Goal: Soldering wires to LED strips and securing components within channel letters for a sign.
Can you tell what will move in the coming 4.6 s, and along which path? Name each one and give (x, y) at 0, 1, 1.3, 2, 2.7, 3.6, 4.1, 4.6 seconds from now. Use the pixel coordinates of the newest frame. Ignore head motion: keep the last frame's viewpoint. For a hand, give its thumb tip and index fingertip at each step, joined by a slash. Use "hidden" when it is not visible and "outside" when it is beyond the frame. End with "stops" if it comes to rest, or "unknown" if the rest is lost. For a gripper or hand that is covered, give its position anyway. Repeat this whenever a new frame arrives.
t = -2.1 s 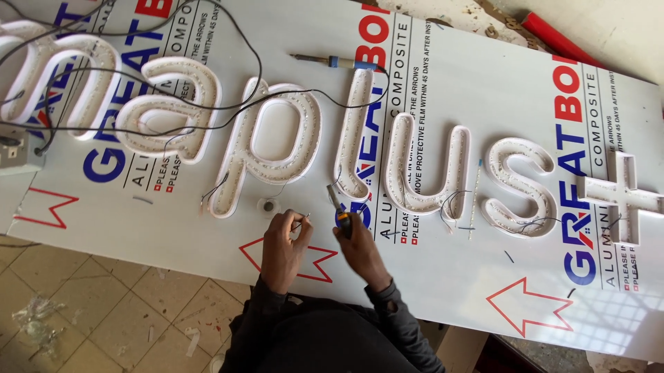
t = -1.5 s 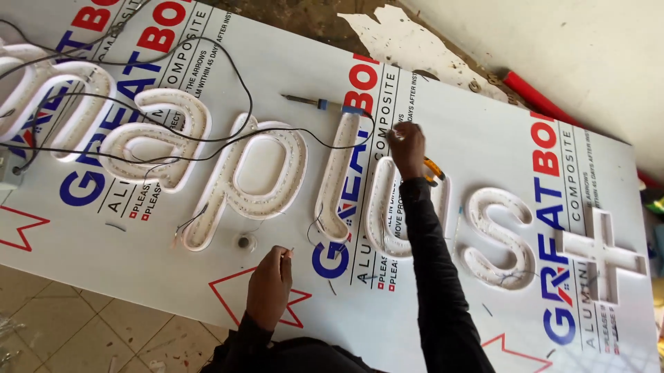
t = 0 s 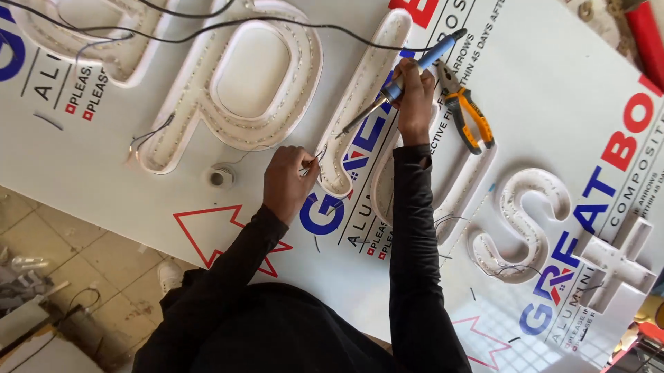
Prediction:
blue-handled soldering iron: (392, 91) (369, 96) (367, 96) (367, 96) (366, 98) (368, 97) stops
right hand: (405, 60)/(398, 80) (381, 65)/(373, 83) (379, 63)/(372, 83) (377, 64)/(370, 84) (378, 65)/(370, 83) (379, 63)/(372, 85) (381, 63)/(373, 84) (385, 63)/(376, 83)

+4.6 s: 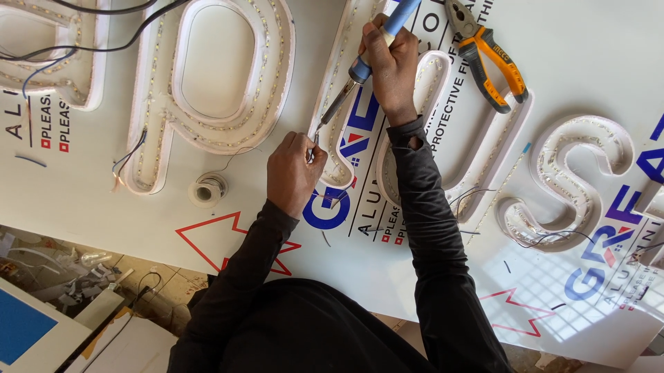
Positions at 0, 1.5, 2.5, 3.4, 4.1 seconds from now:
blue-handled soldering iron: (360, 72) (355, 79) (375, 66) (486, 155) (457, 100)
short thin wire with stripped end: (313, 149) (314, 148) (312, 153) (297, 183) (297, 183)
left hand: (325, 152)/(312, 145) (320, 149)/(309, 141) (318, 156)/(309, 147) (343, 231)/(344, 229) (408, 210)/(410, 193)
right hand: (368, 25)/(363, 52) (360, 35)/(358, 65) (391, 20)/(382, 45) (502, 118)/(491, 135) (473, 54)/(462, 79)

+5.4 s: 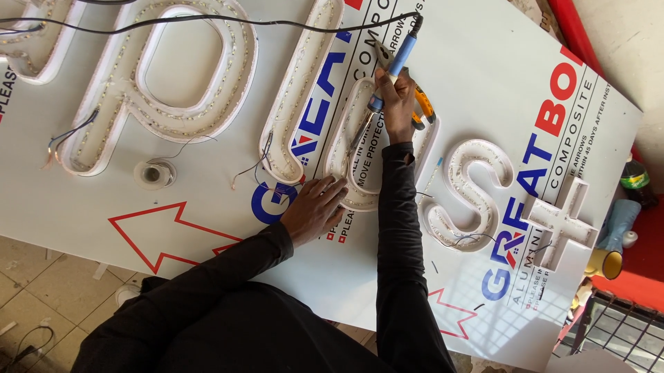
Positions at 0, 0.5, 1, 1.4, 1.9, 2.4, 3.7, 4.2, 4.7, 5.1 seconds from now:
blue-handled soldering iron: (377, 103) (375, 104) (376, 104) (374, 102) (399, 97) (401, 98) (405, 105) (409, 103) (405, 105) (399, 100)
small white solder spool: (155, 174) (155, 174) (155, 174) (155, 174) (155, 174) (155, 174) (155, 174) (169, 189) (282, 208) (287, 208)
left hand: (346, 211)/(347, 189) (346, 211)/(346, 192) (346, 211)/(346, 192) (346, 210)/(345, 191) (344, 190)/(335, 187) (339, 188)/(340, 192) (219, 181)/(220, 172) (181, 189)/(176, 179) (289, 212)/(279, 195) (313, 199)/(309, 195)
right hand: (378, 69)/(379, 90) (375, 71)/(378, 89) (375, 69)/(384, 89) (370, 67)/(379, 87) (410, 62)/(406, 82) (412, 64)/(408, 78) (421, 65)/(409, 80) (423, 66)/(411, 80) (421, 64)/(410, 79) (410, 65)/(404, 76)

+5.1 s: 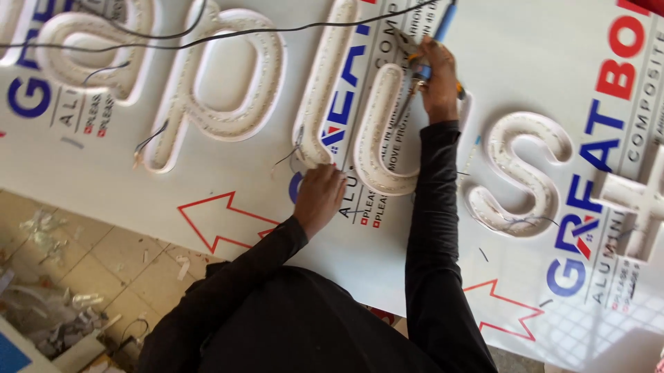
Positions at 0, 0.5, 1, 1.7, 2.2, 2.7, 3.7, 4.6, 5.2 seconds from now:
blue-handled soldering iron: (421, 76) (446, 77) (483, 64) (458, 97) (448, 110) (439, 120) (462, 125) (446, 120) (450, 116)
small white solder spool: (320, 187) (328, 186) (336, 185) stops
short thin wire with stripped end: hidden hidden (420, 191) (386, 225) (364, 247) (366, 249) hidden hidden (380, 234)
short curved black wire: (452, 165) (452, 165) (452, 165) (434, 207) (399, 227) (401, 226) (403, 203) (418, 209) (414, 209)
left hand: (346, 182)/(341, 177) (358, 180)/(355, 180) (396, 186)/(392, 183) (405, 206)/(410, 201) (369, 220)/(366, 217) (374, 218)/(370, 213) (381, 202)/(374, 205) (390, 208)/(387, 208) (376, 173)/(373, 174)
right hand: (427, 39)/(424, 52) (448, 37)/(441, 47) (480, 24)/(478, 44) (466, 66)/(454, 88) unknown

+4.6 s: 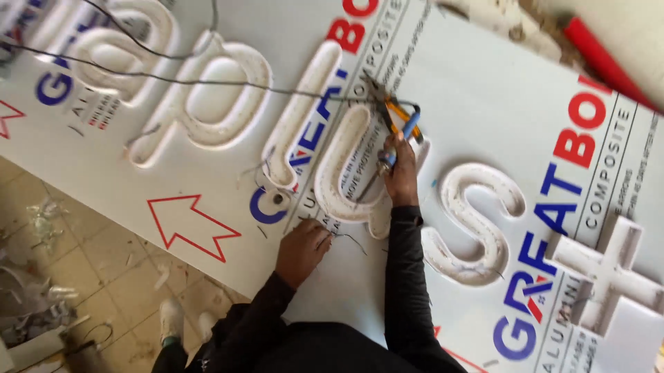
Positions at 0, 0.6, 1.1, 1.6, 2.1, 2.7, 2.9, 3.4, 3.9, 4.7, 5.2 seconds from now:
blue-handled soldering iron: (387, 159) (391, 156) (393, 162) (388, 164) (385, 161) (396, 150) (381, 143) (329, 157) (335, 159) (325, 161) (370, 158)
short thin wire with stripped end: hidden (312, 257) (312, 257) (312, 257) (312, 241) (314, 220) (314, 219) (300, 216) (321, 199) (317, 200) (304, 215)
left hand: (328, 234)/(328, 234) (321, 199)/(318, 199) (322, 195)/(333, 190) (316, 192)/(317, 178) (335, 228)/(335, 224) (319, 207)/(324, 202) (317, 203)/(325, 198) (330, 191)/(338, 187) (330, 195)/(333, 190) (326, 196)/(326, 191) (316, 212)/(316, 208)
right hand: (403, 131)/(387, 142) (405, 129)/(391, 141) (405, 130)/(392, 143) (400, 131)/(389, 143) (397, 130)/(385, 143) (418, 134)/(395, 133) (400, 141)/(385, 133) (335, 183)/(344, 161) (331, 182)/(350, 170) (325, 183)/(334, 177) (379, 152)/(372, 151)

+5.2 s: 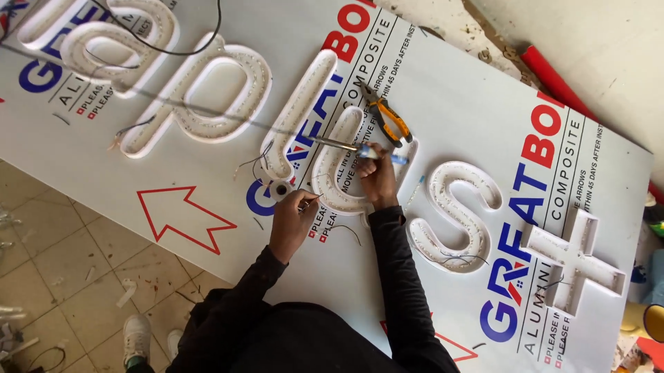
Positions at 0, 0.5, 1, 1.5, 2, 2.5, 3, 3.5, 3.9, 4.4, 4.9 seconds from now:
blue-handled soldering iron: (367, 151) (385, 169) (382, 156) (381, 154) (379, 154) (380, 153) (380, 153) (380, 152) stops
short thin wire with stripped end: (309, 201) (317, 198) (315, 193) (317, 192) (317, 192) (317, 192) (317, 191) (317, 190) (318, 191) (318, 195) (317, 198)
left hand: (318, 201)/(318, 198) (326, 198)/(324, 192) (326, 192)/(323, 189) (328, 192)/(324, 190) (327, 193)/(324, 191) (327, 192)/(324, 190) (327, 192)/(322, 190) (327, 191)/(323, 189) (326, 193)/(323, 190) (327, 213)/(328, 207) (325, 202)/(323, 198)
right hand: (377, 146)/(370, 145) (390, 147)/(387, 158) (393, 134)/(386, 147) (394, 133)/(385, 145) (393, 131)/(384, 144) (394, 132)/(385, 145) stops

